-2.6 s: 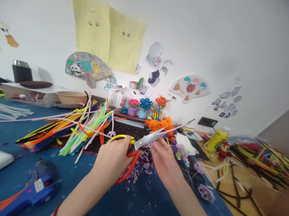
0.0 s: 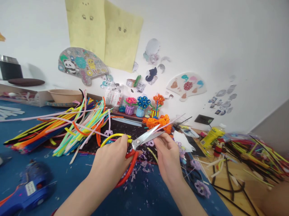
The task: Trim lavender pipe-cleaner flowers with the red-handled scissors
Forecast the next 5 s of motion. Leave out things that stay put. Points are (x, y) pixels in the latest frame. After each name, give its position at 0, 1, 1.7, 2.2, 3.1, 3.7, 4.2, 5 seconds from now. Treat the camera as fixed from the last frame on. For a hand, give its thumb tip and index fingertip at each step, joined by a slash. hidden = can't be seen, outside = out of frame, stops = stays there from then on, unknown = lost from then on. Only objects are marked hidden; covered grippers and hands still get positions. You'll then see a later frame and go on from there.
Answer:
lavender pipe-cleaner flower with stem: (158, 133) (158, 133) (154, 137) (155, 137) (153, 138) (154, 139) (153, 139) (151, 140)
left hand: (135, 148)/(125, 150) (137, 151)/(126, 155) (138, 149)/(127, 154) (136, 154)/(129, 153) stops
right hand: (154, 138)/(154, 134) (154, 136)/(153, 134) (150, 138)/(147, 137) (151, 138)/(150, 141) (151, 140)/(149, 144) (151, 140)/(150, 144) (151, 140)/(149, 142) (149, 142)/(147, 146)

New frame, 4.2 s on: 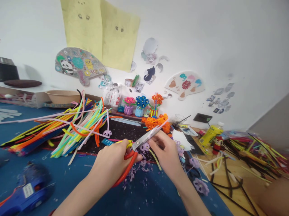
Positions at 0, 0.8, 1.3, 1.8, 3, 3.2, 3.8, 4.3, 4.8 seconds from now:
lavender pipe-cleaner flower with stem: (151, 138) (149, 140) (149, 139) (149, 139) (146, 141) (147, 140) (147, 144) stops
right hand: (150, 139)/(147, 142) (147, 141)/(146, 146) (147, 140)/(145, 144) (147, 141)/(147, 146) (145, 145)/(146, 149) (147, 140)/(146, 144) (148, 141)/(149, 146) stops

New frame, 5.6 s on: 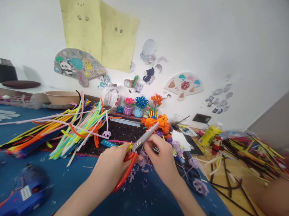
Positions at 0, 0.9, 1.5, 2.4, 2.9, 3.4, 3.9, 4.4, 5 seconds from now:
scissors with red and yellow handles: (135, 148) (133, 147) (132, 147) (124, 138) (119, 134) (107, 128) (134, 144) (136, 148) (136, 148)
lavender pipe-cleaner flower with stem: (145, 146) (143, 147) (142, 149) (142, 153) (133, 168) (131, 158) (156, 131) stops
left hand: (136, 154)/(127, 158) (135, 152)/(128, 155) (135, 152)/(127, 159) (131, 142)/(126, 148) (136, 145)/(129, 144) (124, 131)/(121, 137) (134, 150)/(128, 151) (136, 153)/(129, 153) (137, 153)/(129, 151)
right hand: (147, 143)/(145, 149) (144, 144)/(143, 150) (144, 145)/(143, 151) (144, 142)/(141, 148) (133, 156)/(131, 163) (131, 166)/(124, 160) (150, 137)/(148, 128) (147, 139)/(148, 126) (146, 139)/(148, 126)

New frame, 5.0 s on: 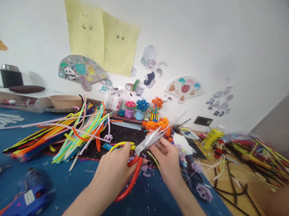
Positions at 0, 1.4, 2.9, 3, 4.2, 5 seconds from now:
scissors with red and yellow handles: (138, 151) (139, 151) (134, 147) (132, 144) (137, 150) (138, 150)
left hand: (139, 157)/(131, 155) (141, 165)/(133, 162) (136, 156)/(128, 157) (134, 154)/(128, 154) (138, 159)/(130, 161) (138, 158)/(133, 155)

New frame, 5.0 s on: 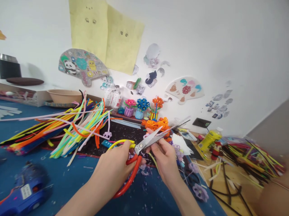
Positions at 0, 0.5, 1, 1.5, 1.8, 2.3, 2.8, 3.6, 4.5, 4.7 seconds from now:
lavender pipe-cleaner flower with stem: (157, 137) (155, 136) (154, 137) (154, 138) (152, 140) (155, 137) (153, 138) (153, 137) (152, 137) (151, 138)
left hand: (137, 157)/(132, 154) (139, 157)/(131, 157) (137, 159)/(132, 156) (137, 157)/(130, 159) (137, 156)/(129, 159) (137, 158)/(132, 156) (137, 157)/(130, 159) (137, 158)/(131, 156) stops
right hand: (151, 142)/(148, 131) (152, 142)/(147, 131) (151, 142)/(145, 132) (150, 143)/(145, 133) (150, 142)/(144, 133) (151, 142)/(146, 132) (151, 142)/(146, 132) (150, 143)/(145, 133) (147, 144)/(141, 135) (145, 145)/(140, 136)

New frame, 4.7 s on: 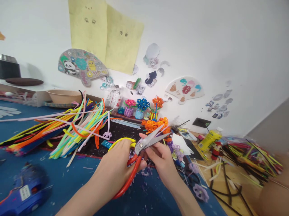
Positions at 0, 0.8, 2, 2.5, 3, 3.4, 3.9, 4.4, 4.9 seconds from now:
scissors with red and yellow handles: (138, 149) (138, 149) (139, 151) (139, 151) (139, 151) (139, 150) (138, 150) (137, 149) (132, 139)
lavender pipe-cleaner flower with stem: (150, 138) (150, 138) (150, 141) (149, 141) (150, 141) (150, 140) (149, 140) (150, 138) (137, 153)
left hand: (138, 160)/(133, 156) (137, 159)/(133, 156) (139, 162)/(133, 157) (136, 160)/(129, 160) (138, 159)/(133, 155) (137, 156)/(131, 153) (134, 158)/(130, 156) (136, 156)/(127, 161) (141, 149)/(134, 149)
right hand: (145, 145)/(140, 136) (146, 146)/(140, 135) (148, 145)/(143, 135) (149, 145)/(144, 135) (151, 146)/(144, 133) (152, 143)/(146, 131) (151, 144)/(145, 131) (153, 140)/(153, 126) (136, 155)/(136, 139)

